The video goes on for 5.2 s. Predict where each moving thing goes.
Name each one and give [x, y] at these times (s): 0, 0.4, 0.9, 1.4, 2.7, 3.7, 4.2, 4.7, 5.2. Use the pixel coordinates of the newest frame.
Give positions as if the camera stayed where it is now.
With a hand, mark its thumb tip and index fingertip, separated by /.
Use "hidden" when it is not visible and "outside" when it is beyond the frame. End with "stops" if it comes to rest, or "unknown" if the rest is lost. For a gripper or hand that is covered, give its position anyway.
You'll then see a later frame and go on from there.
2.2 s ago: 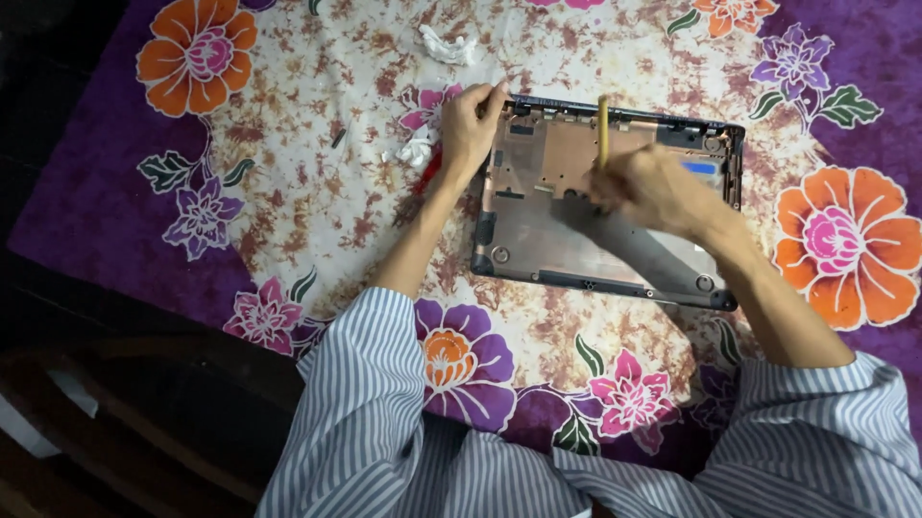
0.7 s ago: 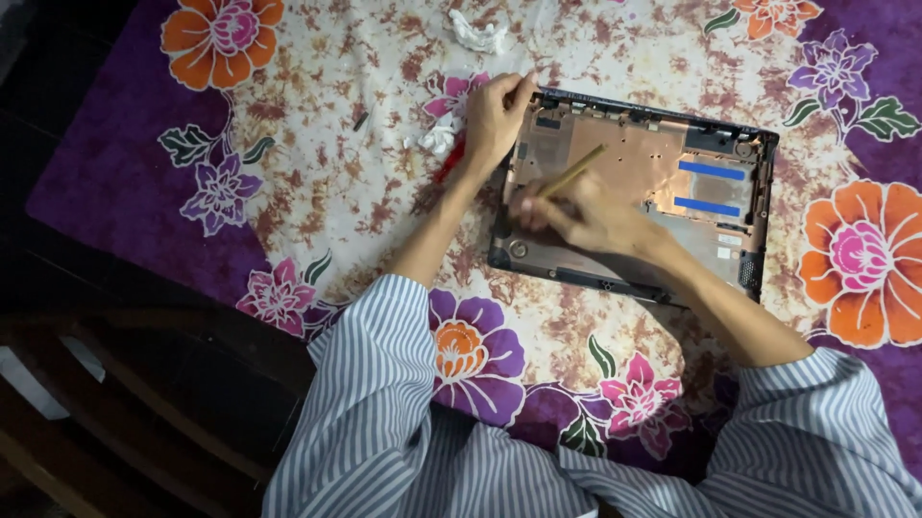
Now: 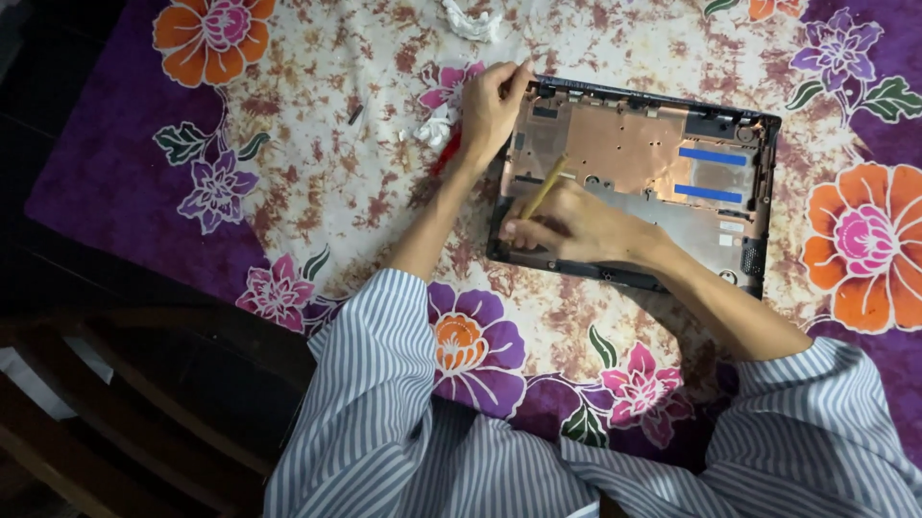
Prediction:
yellow-handled brush: [537, 200] [529, 200] [548, 208] [606, 225] [655, 225] [659, 192] [723, 155] [717, 195] [718, 182]
right hand: [514, 230]/[510, 236] [508, 229]/[530, 242] [542, 235]/[563, 251] [602, 259]/[611, 270] [646, 257]/[641, 264] [625, 218]/[613, 225] [682, 181]/[672, 185] [689, 235]/[674, 239] [693, 214]/[678, 217]

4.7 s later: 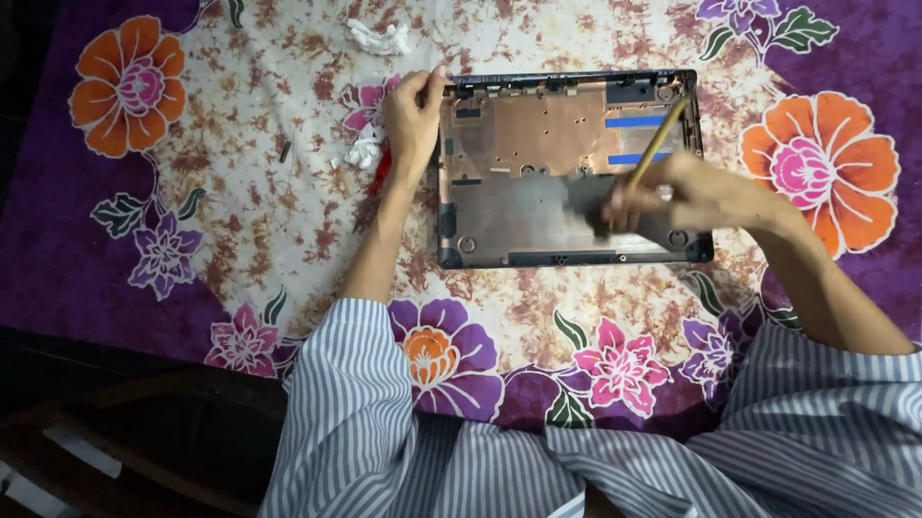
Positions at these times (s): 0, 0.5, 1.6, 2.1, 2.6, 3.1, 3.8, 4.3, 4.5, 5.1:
yellow-handled brush: [643, 164] [642, 150] [582, 107] [568, 88] [551, 105] [536, 113] [519, 140] [555, 101] [610, 100] [590, 123]
left hand: [442, 71]/[450, 89] [444, 72]/[450, 85] [442, 73]/[447, 94] [441, 71]/[444, 97] [439, 72]/[430, 106] [439, 72]/[443, 98] [439, 72]/[431, 108] [440, 72]/[441, 101] stops
right hand: [624, 208]/[613, 214] [626, 186]/[613, 192] [555, 128]/[549, 139] [556, 89]/[538, 98] [534, 104]/[518, 96] [528, 95]/[507, 94] [505, 126]/[483, 104] [543, 94]/[525, 89] [583, 97]/[576, 86] [562, 108]/[553, 102]

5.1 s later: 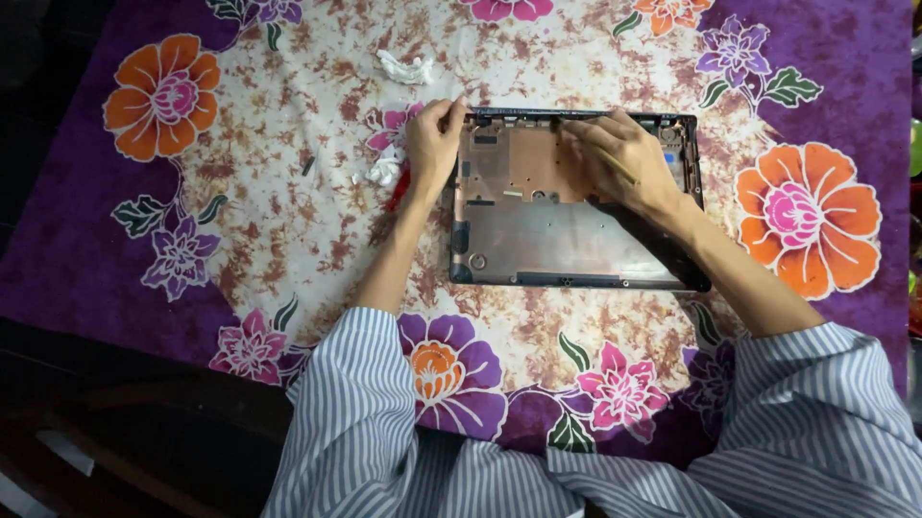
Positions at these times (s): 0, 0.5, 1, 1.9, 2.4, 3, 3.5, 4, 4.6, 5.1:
yellow-handled brush: [601, 154] [644, 111] [645, 116] [682, 81] [627, 107] [553, 144] [533, 119] [537, 159] [703, 133] [716, 139]
right hand: [576, 139]/[568, 133] [620, 121]/[619, 133] [635, 120]/[624, 124] [654, 105]/[647, 116] [606, 123]/[609, 132] [528, 171]/[535, 189] [506, 136]/[513, 151] [505, 180]/[508, 199] [662, 150]/[653, 153] [696, 158]/[688, 172]

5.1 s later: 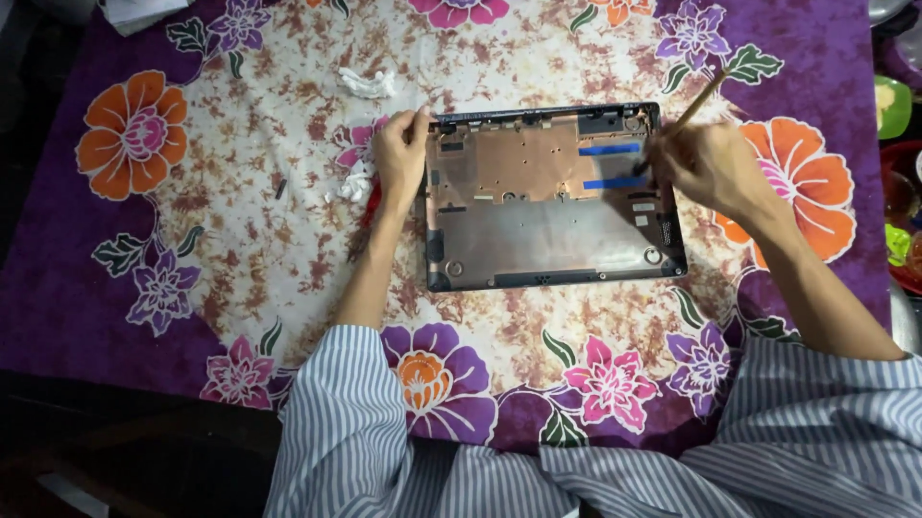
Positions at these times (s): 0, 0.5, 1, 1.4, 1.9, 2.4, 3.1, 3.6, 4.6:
yellow-handled brush: [678, 124] [684, 111] [682, 101] [684, 103] [705, 91] [711, 90] [686, 93] [710, 71] [701, 87]
left hand: [426, 108]/[434, 126] [425, 107]/[431, 128] [426, 108]/[431, 128] [426, 109]/[431, 126] [425, 108]/[432, 123] [425, 108]/[432, 127] [424, 106]/[424, 137] [423, 109]/[416, 142] [423, 109]/[429, 125]
right hand: [661, 145]/[655, 160] [660, 131]/[673, 159] [662, 118]/[665, 150] [666, 118]/[660, 133] [684, 108]/[677, 137] [683, 107]/[676, 134] [663, 112]/[666, 144] [683, 89]/[676, 108] [678, 95]/[667, 110]

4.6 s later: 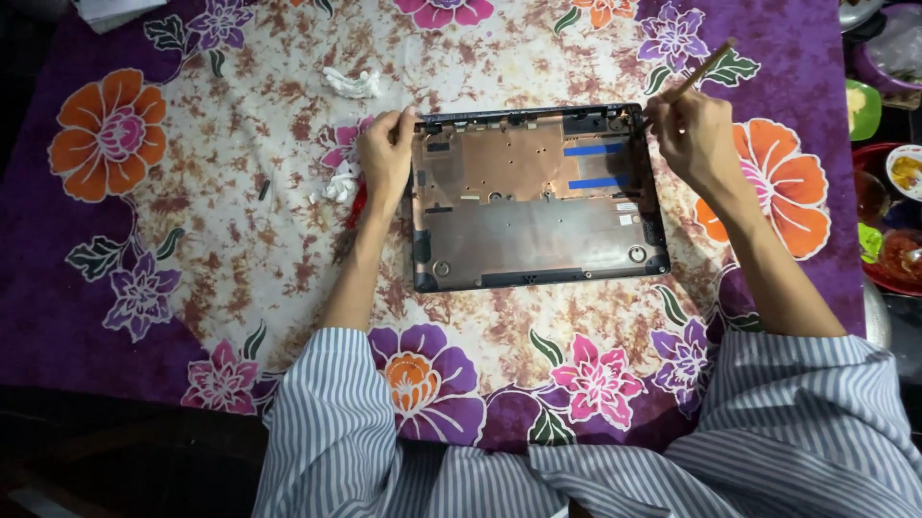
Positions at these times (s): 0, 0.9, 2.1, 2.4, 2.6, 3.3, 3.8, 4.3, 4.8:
yellow-handled brush: [684, 88] [679, 105] [683, 117] [707, 82] [683, 85] [679, 81] [660, 72] [667, 67] [650, 77]
right hand: [662, 95]/[652, 110] [653, 130]/[665, 157] [663, 147]/[675, 169] [676, 100]/[679, 131] [658, 92]/[646, 106] [650, 98]/[642, 104] [636, 90]/[640, 112] [651, 93]/[639, 106] [640, 117]/[644, 119]

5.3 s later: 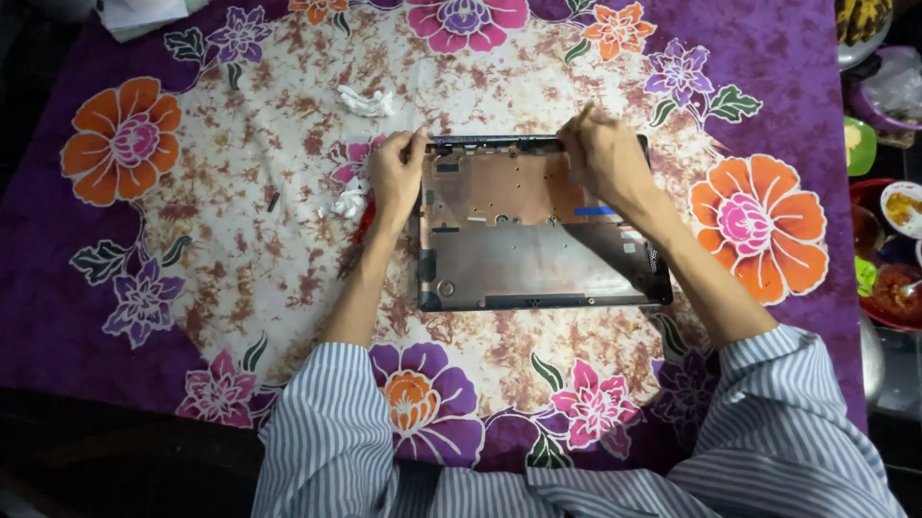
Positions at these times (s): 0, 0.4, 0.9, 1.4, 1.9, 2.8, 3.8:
yellow-handled brush: [576, 127] [556, 151] [577, 210] [510, 216] [382, 215] [380, 244] hidden
laptop bottom cover with copper lining: [542, 222] [542, 222] [542, 222] [542, 222] [543, 222] [553, 247] [492, 251]
left hand: [428, 130]/[425, 153] [425, 133]/[421, 159] [445, 151]/[436, 141] [464, 157]/[484, 172] [398, 203]/[389, 198] [453, 189]/[457, 164] [416, 262]/[404, 257]
right hand: [568, 135]/[574, 148] [538, 156]/[541, 173] [581, 234]/[598, 246] [510, 231]/[520, 244] [529, 315]/[524, 289] [651, 249]/[653, 243] [628, 165]/[629, 159]

